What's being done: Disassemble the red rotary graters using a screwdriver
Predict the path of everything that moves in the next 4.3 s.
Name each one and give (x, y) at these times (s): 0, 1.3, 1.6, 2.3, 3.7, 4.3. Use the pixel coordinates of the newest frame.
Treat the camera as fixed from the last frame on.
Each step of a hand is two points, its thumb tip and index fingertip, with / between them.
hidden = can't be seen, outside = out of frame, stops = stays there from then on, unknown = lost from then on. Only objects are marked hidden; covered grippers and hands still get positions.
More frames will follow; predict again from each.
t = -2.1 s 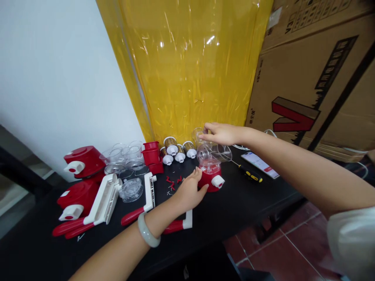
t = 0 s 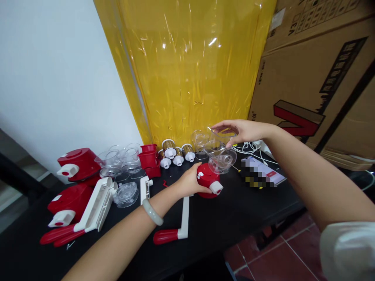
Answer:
red grater base with white knob: (208, 181) hidden hidden (54, 192) stops
clear plastic grater housing: (222, 151) (207, 164) (210, 161) (217, 163) (222, 151) (222, 151)
white crank with red grip: (184, 221) (184, 221) (184, 221) (184, 221) (171, 214) (118, 235)
black and yellow screwdriver: (247, 177) (247, 177) (247, 177) (247, 177) (247, 176) (274, 177)
right hand: (225, 148)/(212, 129) (206, 163)/(200, 146) (209, 160)/(203, 144) (217, 159)/(210, 142) (248, 181)/(251, 176) (270, 186)/(275, 178)

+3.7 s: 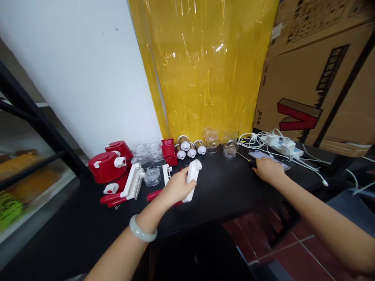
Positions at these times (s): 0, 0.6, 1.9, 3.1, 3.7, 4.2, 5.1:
white crank with red grip: (190, 184) (158, 185) (172, 198) (174, 206) stops
black and yellow screwdriver: (252, 163) (272, 157) (218, 160) (215, 163) stops
left hand: (193, 181)/(193, 168) (166, 185)/(160, 166) (182, 181)/(170, 173) (181, 184)/(172, 174) stops
right hand: (253, 167)/(256, 164) (268, 163)/(274, 160) (218, 156)/(222, 156) (221, 151)/(218, 155) (218, 156)/(219, 157) (219, 157)/(220, 151) (218, 153)/(218, 155)

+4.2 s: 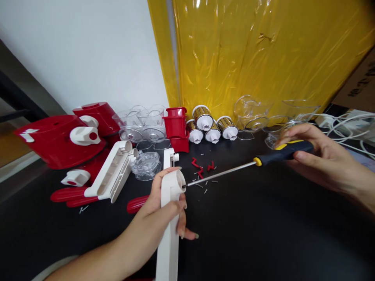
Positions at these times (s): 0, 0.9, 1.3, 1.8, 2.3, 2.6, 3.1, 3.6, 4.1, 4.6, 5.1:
white crank with red grip: (169, 236) (171, 236) (169, 247) (190, 178) (185, 188) (189, 190) (187, 187) (185, 187) (188, 195) (189, 192) (188, 190)
black and yellow screwdriver: (268, 158) (265, 158) (260, 154) (281, 122) (277, 133) (282, 130) (268, 135) (262, 140) (259, 145) stops
left hand: (187, 201)/(176, 167) (188, 202)/(175, 170) (190, 203)/(176, 167) (199, 156)/(188, 126) (193, 167)/(187, 139) (196, 169)/(188, 143) (192, 167)/(187, 143) (191, 167)/(185, 144) (197, 173)/(193, 151) (195, 171)/(191, 149) (194, 170)/(189, 148)
right hand: (292, 153)/(284, 139) (282, 143)/(275, 147) (282, 145)/(274, 141) (321, 92)/(305, 114) (314, 111)/(303, 123) (313, 113)/(305, 118) (295, 118)/(284, 128) (279, 134)/(277, 134) (272, 130)/(274, 147) (273, 129)/(271, 138) (274, 136)/(270, 135)

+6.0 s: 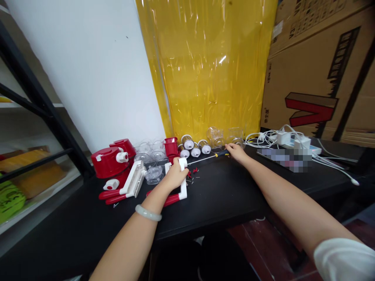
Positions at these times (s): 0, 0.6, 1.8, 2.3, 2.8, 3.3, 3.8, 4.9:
right hand: (224, 145)/(226, 151) (223, 146)/(226, 144) (224, 143)/(228, 143) (226, 140)/(227, 145) stops

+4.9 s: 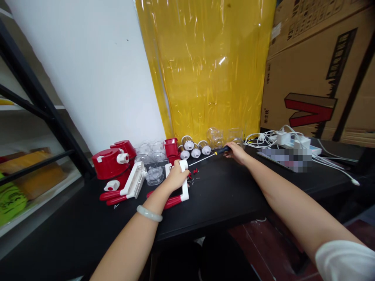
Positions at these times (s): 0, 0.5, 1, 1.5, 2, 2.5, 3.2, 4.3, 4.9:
right hand: (225, 143)/(226, 146) (225, 143)/(229, 153) (226, 145)/(225, 146) (224, 144)/(227, 152) (224, 144)/(226, 146) (225, 147)/(227, 144) (225, 146)/(229, 154) (226, 146)/(228, 143) (225, 144)/(228, 150)

